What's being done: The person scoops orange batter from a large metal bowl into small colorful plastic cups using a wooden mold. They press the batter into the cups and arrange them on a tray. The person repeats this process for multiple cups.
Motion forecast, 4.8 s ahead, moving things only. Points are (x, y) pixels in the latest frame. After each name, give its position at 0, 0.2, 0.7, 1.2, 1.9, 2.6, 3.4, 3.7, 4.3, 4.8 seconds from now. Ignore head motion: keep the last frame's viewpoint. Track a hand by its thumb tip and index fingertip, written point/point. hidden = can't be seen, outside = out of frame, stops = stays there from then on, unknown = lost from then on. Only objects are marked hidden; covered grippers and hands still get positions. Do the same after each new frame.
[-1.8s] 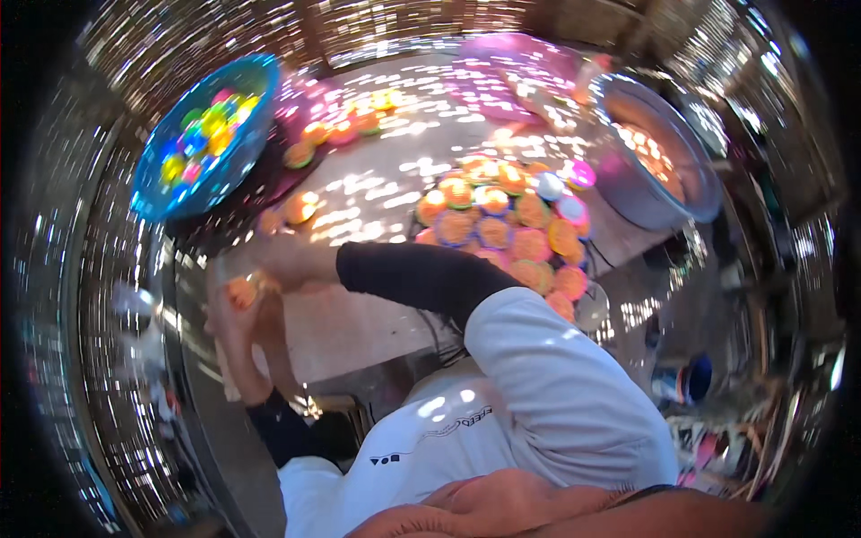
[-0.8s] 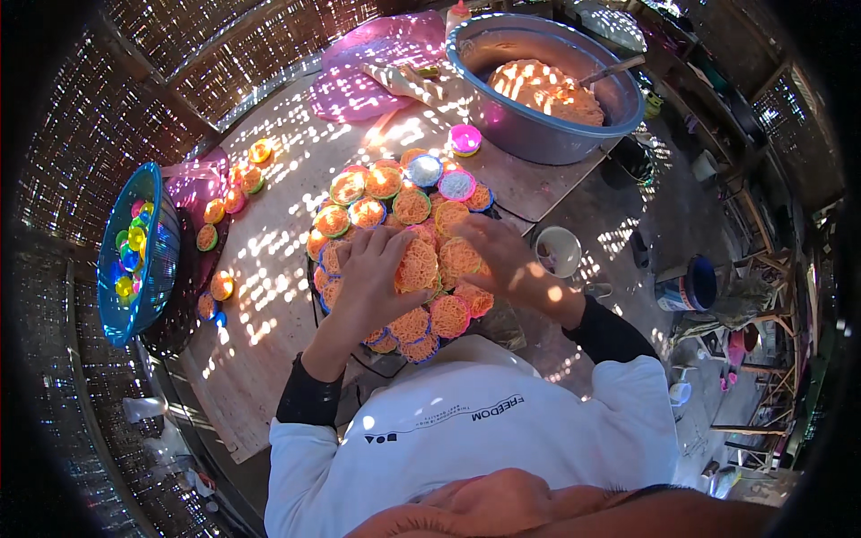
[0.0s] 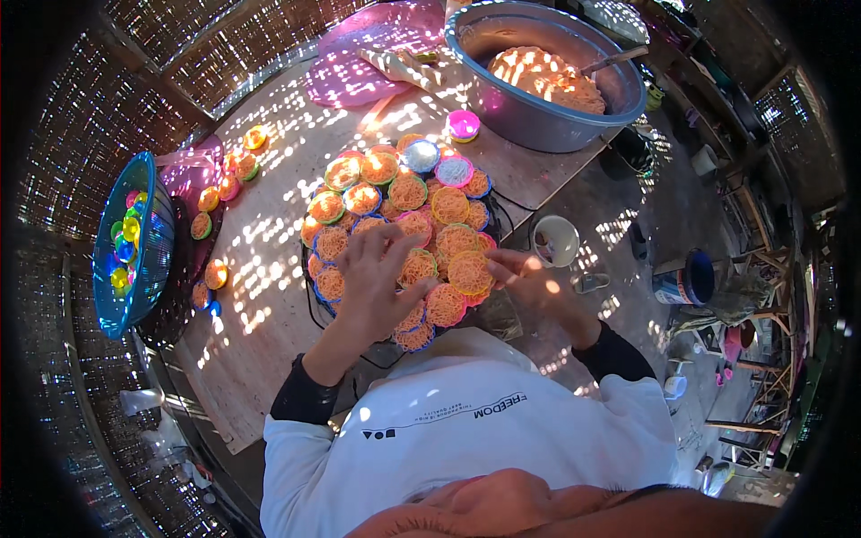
blue cup of orange batter: (200, 295) (200, 295) (200, 295) (209, 292) (210, 288) (345, 226) (395, 217) (372, 222) (388, 239) (388, 239)
yellow cup of orange batter: (215, 274) (215, 274) (215, 274) (216, 276) (374, 167) (482, 192) (484, 197) (484, 197) (474, 200) (474, 200)
left hand: (433, 285)/(421, 240) (382, 279)/(363, 241) (193, 332)/(193, 340) (229, 302)/(195, 306) (225, 286)/(204, 292) (368, 241)/(332, 205) (407, 241)/(384, 196) (388, 248)/(362, 200) (302, 244)/(292, 220) (230, 246)/(195, 233)
right hand: (488, 267)/(483, 255) (488, 264)/(485, 257) (465, 199)/(472, 202) (236, 284)/(216, 253) (392, 194)/(358, 136) (475, 214)/(475, 164) (484, 219)/(487, 170) (490, 213)/(494, 167) (443, 179)/(439, 138) (233, 201)/(222, 174)

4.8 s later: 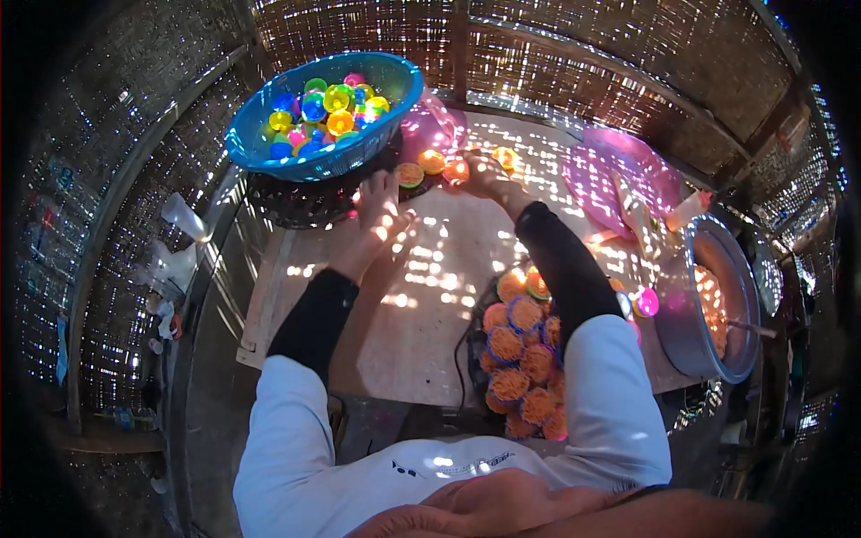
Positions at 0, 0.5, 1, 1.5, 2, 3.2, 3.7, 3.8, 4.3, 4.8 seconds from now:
green cup of orange batter: (409, 175) (410, 177) (497, 265) (531, 317) (531, 336) stops
yellow cup of orange batter: (432, 161) (429, 154) (564, 276) (549, 305) stops
pink cup of orange batter: (456, 171) (456, 171) (456, 171) (456, 171) (456, 171) (463, 196) (512, 227) (531, 234) (566, 266) (562, 273)
green cup of orange batter: (485, 174) (485, 174) (485, 174) (485, 174) (485, 174) (498, 200) (594, 304) (590, 314) (583, 315) (583, 315)
left hand: (415, 213)/(397, 172) (414, 196)/(399, 166) (489, 294)/(497, 246) (510, 338)/(535, 294) (503, 340)/(523, 280) (464, 214)/(458, 177) (508, 254)/(510, 209) (529, 263)/(536, 221) (551, 288)/(562, 247) (512, 184)/(507, 168)
right hand: (452, 186)/(460, 155) (428, 168)/(429, 133) (562, 300)/(560, 247) (569, 310)/(585, 265) (576, 295)/(587, 256) (502, 207)/(506, 197) (586, 324)/(590, 287) (581, 336)/(588, 296) (585, 261)/(582, 268) (577, 230)/(574, 230)

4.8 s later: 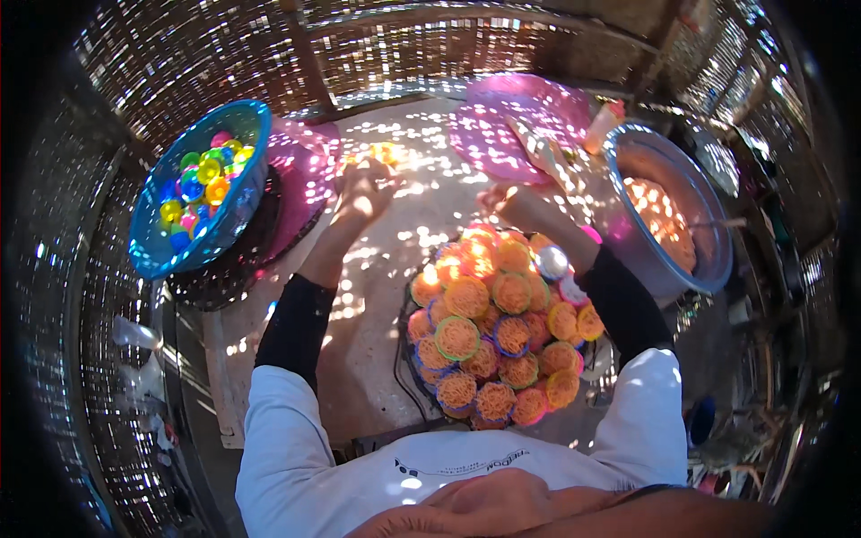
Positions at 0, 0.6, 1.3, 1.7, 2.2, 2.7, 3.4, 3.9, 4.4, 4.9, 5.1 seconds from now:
pink cup of orange batter: (363, 165) (368, 163) (397, 180) (501, 221) (536, 232) (524, 250) (515, 259) stops
yellow cup of orange batter: (383, 153) (382, 154) (541, 215) (543, 264) stops
left hand: (395, 183)/(387, 167) (373, 185)/(360, 153) (408, 196)/(399, 173) (495, 249)/(495, 203) (524, 255)/(529, 199) (481, 235)/(478, 223) (465, 236)/(462, 231) (363, 331)/(350, 311) (409, 434)/(380, 435) (438, 419)/(448, 403) (434, 418)/(438, 400)
right hand: (483, 201)/(482, 201) (377, 167)/(387, 158) (537, 239)/(533, 200) (535, 276)/(536, 239) (529, 207)/(523, 218) (523, 227)/(531, 235) (513, 238)/(511, 239) (618, 286)/(610, 289) (583, 273)/(571, 282) (578, 260)/(568, 273) (573, 260)/(562, 269)

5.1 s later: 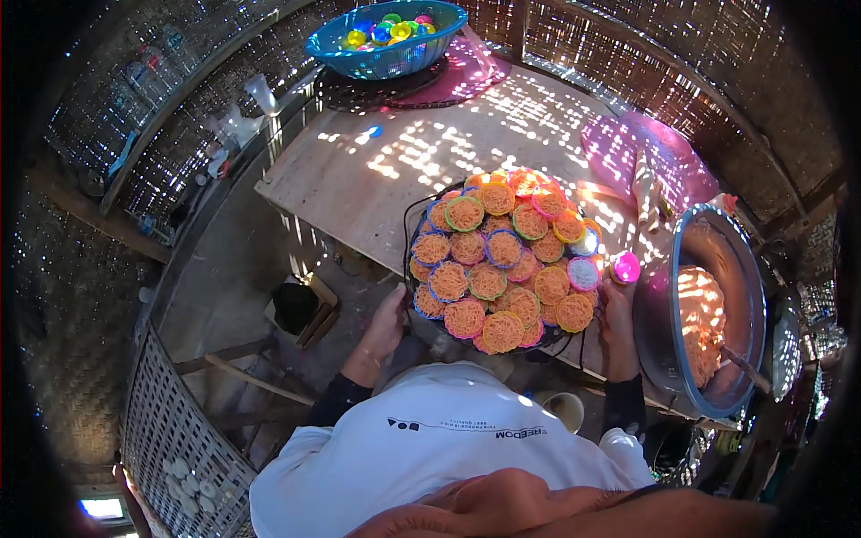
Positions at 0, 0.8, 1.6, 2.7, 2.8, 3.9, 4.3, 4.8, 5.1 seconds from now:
black round tray of filled cups: (503, 265) (475, 245) (386, 181) (366, 175) (367, 174) stops
stack of blue and green plastic molds: hidden hidden hidden hidden hidden hidden (413, 55) (377, 20) (418, 36)
left hand: (402, 286)/(419, 283) (378, 269)/(388, 267) (308, 225)/(313, 231) (296, 228)/(298, 235) (297, 229)/(298, 236) (250, 258)/(247, 252) (256, 278)/(254, 274) (225, 251)/(225, 251) (223, 189)/(228, 190)
right hand: (607, 279)/(593, 281) (574, 264)/(567, 263) (474, 179)/(475, 178) (481, 153)/(484, 138) (487, 146)/(490, 129) (420, 56)/(418, 34) (414, 79)/(410, 74) (384, 28)/(378, 27) (444, 58)/(440, 48)

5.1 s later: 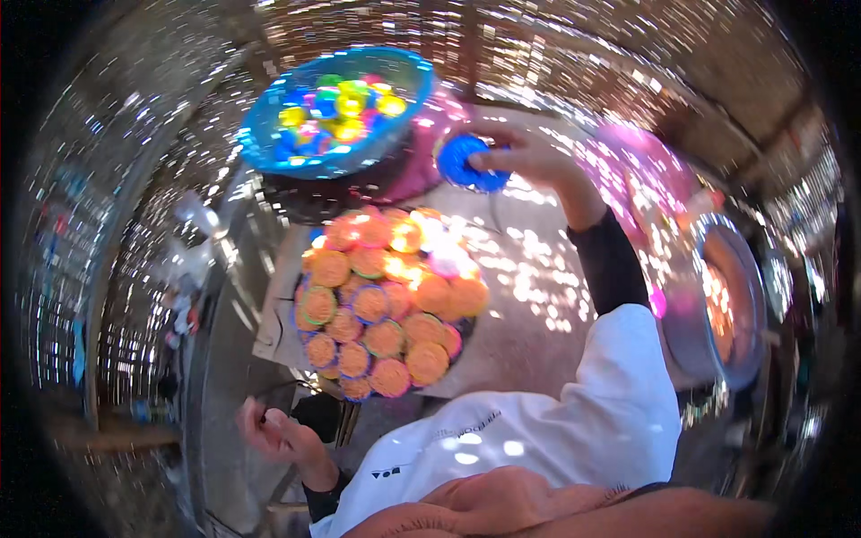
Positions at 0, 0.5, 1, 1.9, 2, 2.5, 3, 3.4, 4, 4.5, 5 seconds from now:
stack of blue and green plastic molds: (472, 163) (608, 316) (654, 331) (634, 336) (632, 337) (631, 352) stops
pink plastic mold stack: (655, 303) (655, 303) (655, 303) (642, 324) (640, 328) (635, 338) stops
wooden press handle with brass cylinder: (646, 215) (646, 215) (646, 215) (646, 215) (646, 215) (646, 215) (659, 274) (679, 306) (672, 278) (645, 315) (723, 291)
wooden press handle with white plunger: (657, 220) (657, 220) (657, 220) (657, 220) (657, 220) (658, 217) (681, 248) (702, 278) (712, 287) (776, 376) (763, 258)
left hand: (249, 415)/(250, 407) (176, 418)/(164, 429) (578, 354)/(575, 329) (605, 354)/(604, 294) (605, 354)/(611, 295) (583, 360)/(590, 301) (669, 247)/(647, 174) (677, 284)/(695, 235) (698, 307)/(702, 286) (651, 358)/(661, 324) (739, 270)/(739, 230)
right hand: (473, 163)/(452, 142) (584, 328)/(589, 308) (621, 339)/(629, 319) (621, 331)/(629, 302) (618, 337)/(624, 307) (640, 220)/(648, 211) (707, 317)/(681, 308) (725, 344)/(696, 323) (753, 231)/(736, 229) (786, 369)/(794, 362) (733, 288)/(737, 274)

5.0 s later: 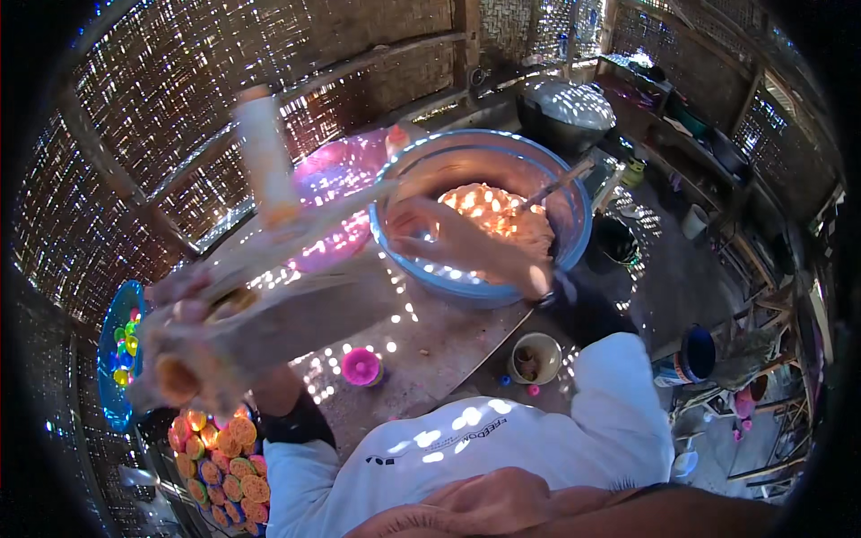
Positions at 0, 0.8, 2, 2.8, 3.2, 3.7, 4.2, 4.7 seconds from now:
wooden press handle with brass cylinder: (188, 366) (313, 257) (277, 248) (195, 357) (234, 310) (323, 349) (329, 350) (366, 360)
wooden press handle with white plunger: (280, 229) (282, 194) (231, 244) (307, 350) (439, 307) (425, 319) (413, 329) (364, 335)
batter spatula: (556, 184) (533, 192) (325, 270) (550, 219) stops
left hand: (207, 317)/(185, 285) (277, 278)/(328, 286) (225, 269)/(250, 236) (229, 366)/(204, 341) (272, 297)/(263, 284) (360, 363)/(341, 334) (387, 377)/(360, 338) (402, 379)/(369, 322)
right hand: (427, 218)/(419, 200) (547, 193)/(537, 189) (408, 302)/(394, 285) (448, 258)/(458, 240) (479, 276)/(426, 304) (423, 390)/(423, 244) (408, 404)/(408, 267) (412, 400)/(388, 308)

